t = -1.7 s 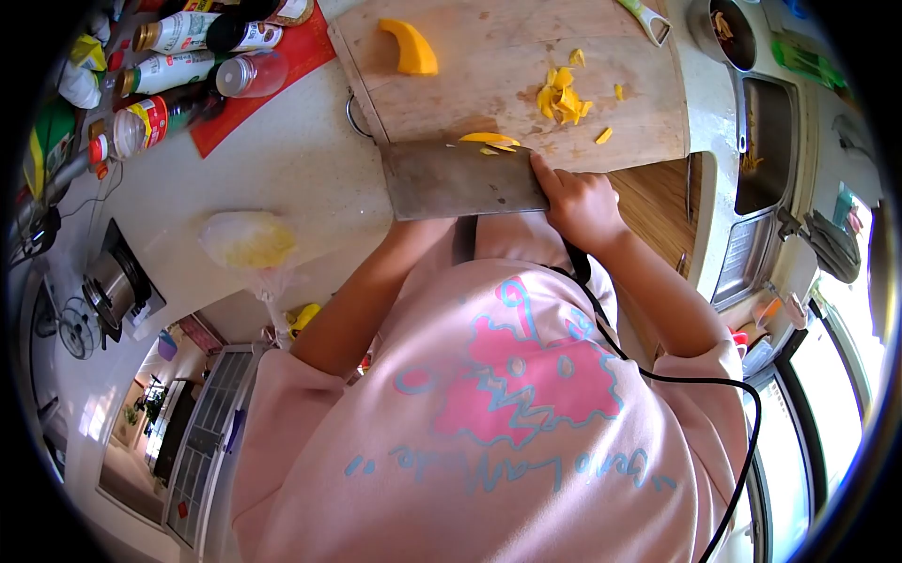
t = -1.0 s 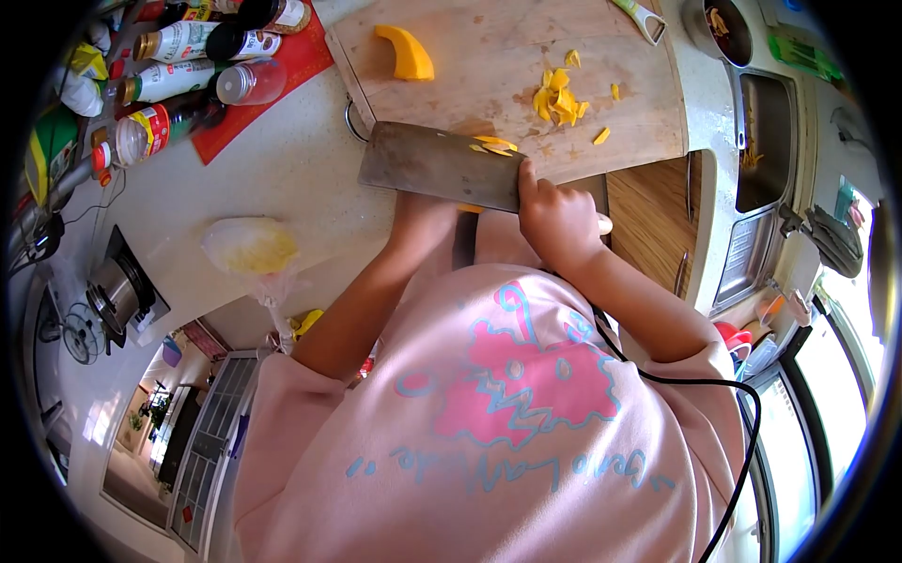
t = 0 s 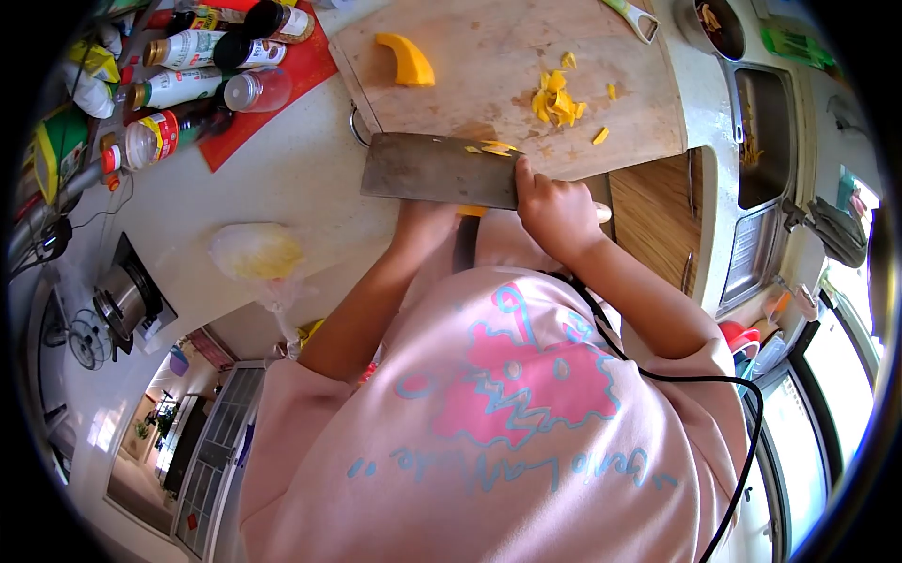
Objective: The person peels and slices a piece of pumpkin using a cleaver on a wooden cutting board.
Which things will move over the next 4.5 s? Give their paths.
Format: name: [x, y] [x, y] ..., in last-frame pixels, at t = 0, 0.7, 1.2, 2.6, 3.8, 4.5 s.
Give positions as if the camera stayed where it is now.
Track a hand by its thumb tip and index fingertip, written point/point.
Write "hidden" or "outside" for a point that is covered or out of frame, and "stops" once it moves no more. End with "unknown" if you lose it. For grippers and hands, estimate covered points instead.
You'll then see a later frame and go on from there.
steel cleaver: [443, 170] [531, 91] [501, 188] [483, 179] [506, 175] [503, 173]
large pumpkin piece: [492, 148] [480, 173] [491, 153] [489, 152] [477, 166] [486, 148]
left hand: [461, 193]/[460, 197] [479, 177]/[471, 179] [460, 185]/[462, 196] [453, 177]/[457, 188] [460, 173]/[456, 174] [449, 168]/[454, 168]
right hand: [531, 195]/[525, 159] [568, 163]/[565, 153] [584, 229]/[565, 183] [566, 204]/[556, 173] [582, 217]/[566, 185] [584, 205]/[575, 176]

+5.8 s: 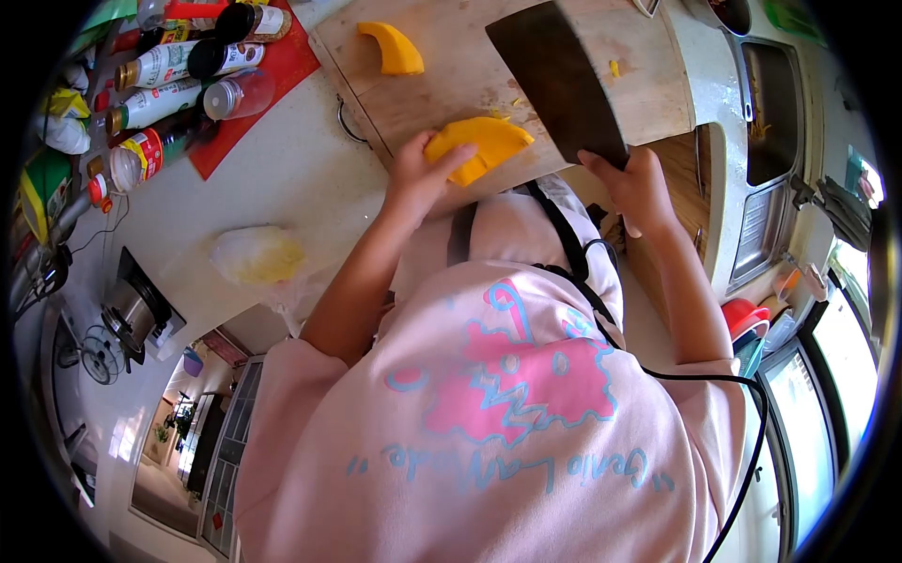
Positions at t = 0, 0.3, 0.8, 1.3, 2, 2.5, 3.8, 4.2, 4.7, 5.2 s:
steel cleaver: [561, 82] [561, 99] [565, 106] [556, 115] [565, 115] [560, 111] [493, 167] [491, 157] [481, 147] [586, 85]
large pumpkin piece: [479, 146] [476, 131] [475, 138] [461, 159] [488, 145] [476, 142] [499, 116] [507, 115] [504, 112] [471, 130]
left hand: [469, 142]/[456, 145] [467, 128]/[446, 115] [453, 116]/[436, 110] [474, 161]/[453, 168] [468, 109]/[446, 108] [469, 131]/[441, 106] [494, 164]/[483, 136] [499, 161]/[493, 138] [496, 160]/[487, 140] [472, 153]/[458, 127]
right hand: [585, 158]/[601, 174] [584, 156]/[603, 178] [579, 159]/[597, 180] [586, 182]/[593, 191] [587, 185]/[596, 206] [589, 185]/[594, 201] [587, 219]/[588, 179] [599, 209]/[599, 201] [582, 195]/[577, 163] [593, 152]/[598, 179]

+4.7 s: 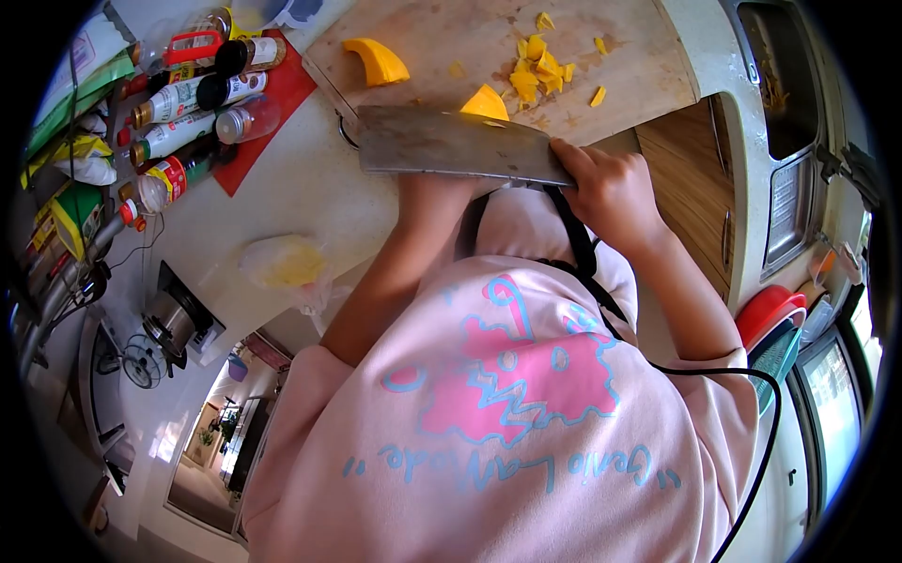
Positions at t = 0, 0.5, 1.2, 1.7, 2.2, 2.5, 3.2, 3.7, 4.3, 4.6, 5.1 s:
steel cleaver: [459, 144] [561, 66] [530, 77] [660, 81] [647, 81] [633, 81] [685, 99] [736, 108] [762, 116] [777, 111] [773, 94]
large pumpkin piece: [483, 106] [452, 128] [363, 125] [358, 117] [370, 106] stops
pile of pumpkin peel scraps: [538, 69] [538, 69] [538, 69] [538, 69] [538, 69] [538, 69] [544, 64] [607, 45] [518, 51] [517, 62] [552, 68]
left hand: [480, 154]/[469, 135] [451, 151]/[440, 127] [350, 95]/[352, 115] [344, 107]/[335, 101] [374, 103]/[341, 85] [420, 134]/[415, 109] [560, 89]/[497, 45] [613, 58]/[608, 33] [486, 13]/[497, 30] [502, 32]/[505, 31] [570, 68]/[539, 57]
right hand: [571, 180]/[559, 147] [578, 134]/[590, 162] [548, 138]/[563, 157] [661, 129]/[662, 158] [656, 129]/[661, 159] [659, 146]/[670, 169] [702, 172]/[707, 180] [766, 175]/[773, 162] [772, 170]/[771, 178] [778, 164]/[774, 176] [772, 150]/[765, 162]

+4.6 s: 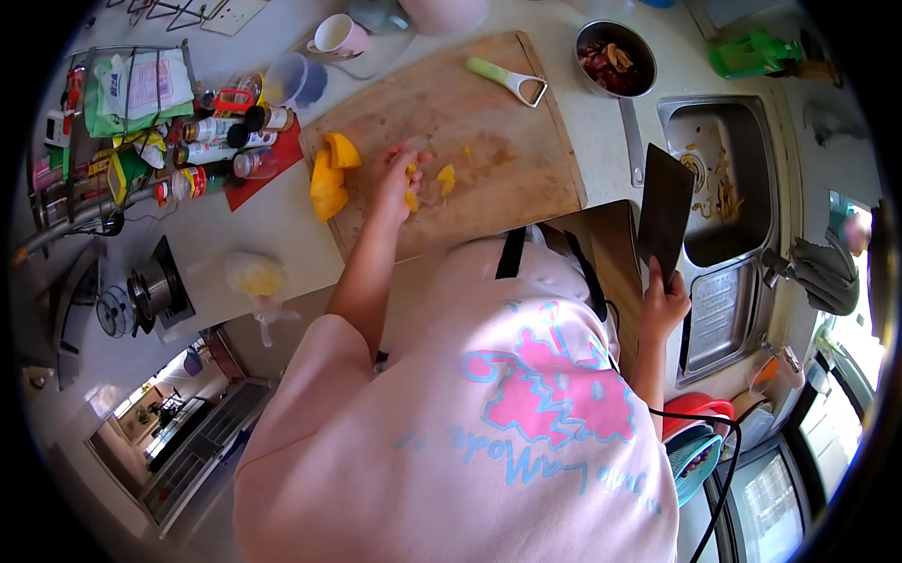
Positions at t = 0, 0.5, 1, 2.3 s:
steel cleaver: [664, 211] [656, 193] [633, 180] [538, 150]
pile of pumpkin peel scraps: [411, 173] [445, 179] [401, 182] hidden
left hand: [410, 149]/[413, 148] [461, 178]/[440, 168] [385, 167]/[388, 164] [397, 184]/[390, 186]
right hand: [654, 262]/[654, 275] [643, 248]/[639, 262] [623, 239]/[623, 249] [547, 212]/[555, 215]

